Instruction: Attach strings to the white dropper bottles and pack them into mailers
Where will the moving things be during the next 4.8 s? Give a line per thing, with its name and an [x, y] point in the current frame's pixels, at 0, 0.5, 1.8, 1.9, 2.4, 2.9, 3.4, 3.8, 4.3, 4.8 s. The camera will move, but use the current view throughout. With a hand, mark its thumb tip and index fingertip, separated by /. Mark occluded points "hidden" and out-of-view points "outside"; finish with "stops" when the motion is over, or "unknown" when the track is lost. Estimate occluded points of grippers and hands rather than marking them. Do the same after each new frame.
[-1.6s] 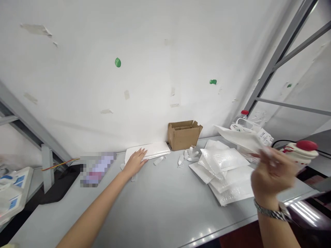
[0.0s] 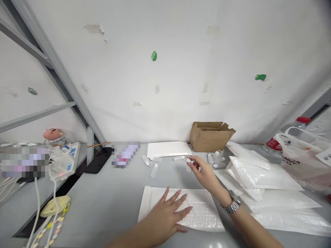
white bubble mailer: [181, 209] [180, 220] [185, 217] [187, 212] [189, 209] [187, 213] [178, 206] [177, 205] [183, 213] [183, 213]
white dropper bottle: [189, 165] [152, 178] [153, 186] hidden hidden hidden hidden hidden hidden hidden
white dropper bottle: [179, 158] [179, 158] [179, 158] [179, 158] [167, 165] [156, 183] hidden hidden hidden hidden
white dropper bottle: [156, 160] [156, 160] [156, 160] [156, 160] [156, 160] [156, 160] [155, 162] [154, 164] [149, 175] [149, 185]
left hand: [187, 234]/[195, 210] [170, 217]/[173, 210] [158, 196]/[158, 199] [158, 197]/[158, 199] [159, 196]/[160, 199] [156, 194]/[158, 199] [147, 196]/[147, 199] [145, 195]/[147, 199] [152, 196]/[155, 200] [151, 197]/[153, 202]
right hand: [188, 163]/[187, 160] [152, 176]/[150, 172] [151, 182]/[156, 190] [161, 169]/[160, 171] [166, 161]/[164, 156] [152, 184]/[152, 188] [154, 171]/[148, 170] [155, 168]/[152, 163] [145, 179]/[141, 173] [149, 174]/[151, 177]

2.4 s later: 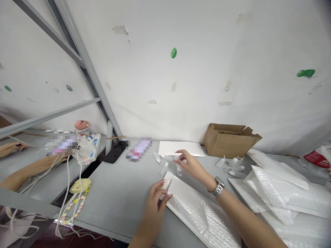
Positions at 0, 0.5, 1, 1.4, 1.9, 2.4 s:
white bubble mailer: [199, 214] [197, 217] [187, 207] [187, 207] [192, 215] [193, 216]
white dropper bottle: [178, 164] [166, 180] hidden hidden hidden hidden
white dropper bottle: [168, 158] [168, 158] [166, 160] [164, 162] [160, 172] [158, 181]
left hand: [168, 193]/[169, 197] [166, 191]/[167, 196] [156, 191]/[156, 194] [155, 190]/[156, 194] [162, 192]/[164, 197] [161, 193]/[161, 199]
right hand: [177, 160]/[175, 155] [163, 181]/[161, 184] [165, 169]/[159, 167] [166, 165]/[163, 160] [156, 175]/[152, 168] [159, 171]/[161, 174]

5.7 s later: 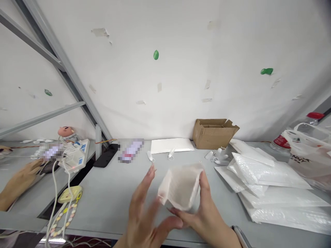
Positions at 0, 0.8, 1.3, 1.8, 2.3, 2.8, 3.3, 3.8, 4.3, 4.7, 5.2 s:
white bubble mailer: [181, 187] [181, 184] [184, 178] [186, 190] [183, 198] [302, 152] [255, 157] stops
white bubble mailer: [172, 145] [172, 145] [172, 145] [172, 145] [172, 145] [172, 145] [172, 145] [172, 145] [173, 143] [169, 131] [166, 190]
left hand: [174, 221]/[156, 175] [186, 201]/[183, 199] [189, 216]/[182, 195] [183, 208]/[181, 185] [176, 199]/[177, 186] [160, 177]/[164, 179] [158, 173]/[164, 177] [160, 157]/[162, 150] [160, 147]/[162, 142] [153, 141]/[154, 139] [174, 195]/[162, 173]
right hand: [175, 209]/[201, 169] [175, 190]/[174, 187] [178, 193]/[178, 189] [193, 185]/[187, 174] [209, 182]/[200, 170] outside [216, 160]/[213, 154] [215, 156]/[214, 154] [208, 158]/[204, 155] [205, 158]/[202, 156] [194, 158]/[193, 158]

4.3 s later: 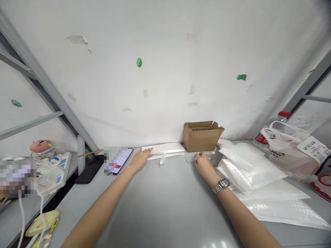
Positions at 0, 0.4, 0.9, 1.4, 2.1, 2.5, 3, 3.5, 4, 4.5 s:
white bubble mailer: [163, 149] [157, 138] [156, 203] [155, 200] [156, 203] [151, 205] [147, 205] [152, 206] stops
white dropper bottle: [190, 159] [191, 157] [184, 157] [177, 172] [185, 174] [175, 178] hidden hidden hidden hidden
white dropper bottle: hidden hidden hidden hidden [199, 159] [199, 159] [199, 163] [182, 167] hidden hidden
white dropper bottle: hidden hidden hidden hidden hidden hidden hidden [204, 161] [197, 159] [186, 161]
left hand: [150, 154]/[153, 148] [141, 149]/[143, 146] [166, 205]/[153, 182] [167, 200]/[156, 181] [169, 207]/[162, 181] [164, 200]/[160, 177] [162, 195]/[155, 177] [168, 199]/[164, 180] stops
right hand: [198, 161]/[195, 158] [196, 161]/[193, 159] [184, 162]/[184, 162] [181, 174]/[178, 175] [183, 174]/[185, 179] [179, 177]/[172, 175] [207, 163]/[202, 163] [184, 163]/[186, 158] [196, 159]/[194, 157] [189, 157]/[189, 151]

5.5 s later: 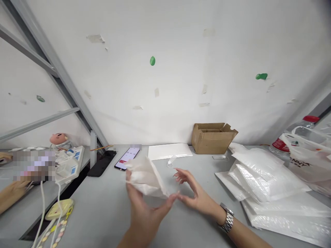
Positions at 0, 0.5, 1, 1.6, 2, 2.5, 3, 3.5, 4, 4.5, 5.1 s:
white bubble mailer: [146, 180] [187, 181] [173, 204] [162, 208] stops
white bubble mailer: [170, 151] [170, 151] [170, 151] [170, 151] [170, 151] [170, 151] [170, 151] [170, 151] [171, 150] [170, 147] [165, 173]
white dropper bottle: [142, 165] [142, 165] [142, 165] [143, 165] [144, 166] [160, 167] [189, 160] [193, 155] [193, 156] [197, 152] [197, 158]
white dropper bottle: [171, 161] [171, 161] [171, 161] [171, 161] [171, 161] [171, 161] [178, 156] [200, 155] stops
white dropper bottle: [219, 157] [219, 157] [219, 157] [220, 157] [221, 157] [186, 174] [191, 173] [193, 169] [192, 169] [199, 164] [195, 163]
left hand: [169, 189]/[130, 168] [183, 215]/[161, 170] [165, 219]/[167, 202] [142, 167]/[149, 161] [140, 167]/[144, 168] [160, 168]/[162, 165] [178, 158]/[174, 152] [165, 158]/[167, 149] [170, 158]/[171, 150] [165, 146]/[164, 144] [165, 178]/[166, 166]
right hand: [178, 195]/[176, 169] [174, 197]/[168, 185] [200, 179]/[192, 167] [214, 161]/[211, 159] [216, 160]/[212, 160] [183, 169]/[182, 171] [190, 166]/[187, 166] [192, 161]/[190, 163] [192, 161]/[190, 163] [199, 154]/[193, 160] [194, 158]/[195, 159]

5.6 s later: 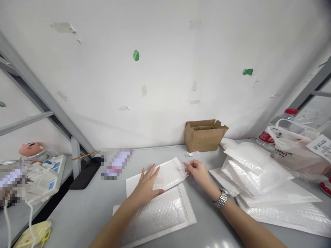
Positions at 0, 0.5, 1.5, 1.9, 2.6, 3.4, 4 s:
white bubble mailer: [157, 178] [154, 180] [151, 181] [151, 181] [150, 181] [146, 185] [144, 186]
white dropper bottle: [185, 166] [176, 170] hidden hidden hidden hidden hidden
white dropper bottle: [193, 154] [193, 154] [193, 154] [191, 154] [178, 169] [171, 175] [165, 179]
white dropper bottle: [182, 168] [175, 171] hidden hidden hidden hidden hidden
left hand: [163, 189]/[159, 167] [166, 187]/[160, 164] [167, 186]/[163, 165] [164, 186]/[159, 165] [160, 179]/[159, 165] [165, 191]/[161, 164] [164, 179]/[160, 158]
right hand: [183, 162]/[188, 168] [181, 165]/[181, 173] [174, 172]/[172, 175] [197, 160]/[191, 153] [178, 165]/[179, 166] [170, 173]/[169, 174] [168, 178]/[165, 176]

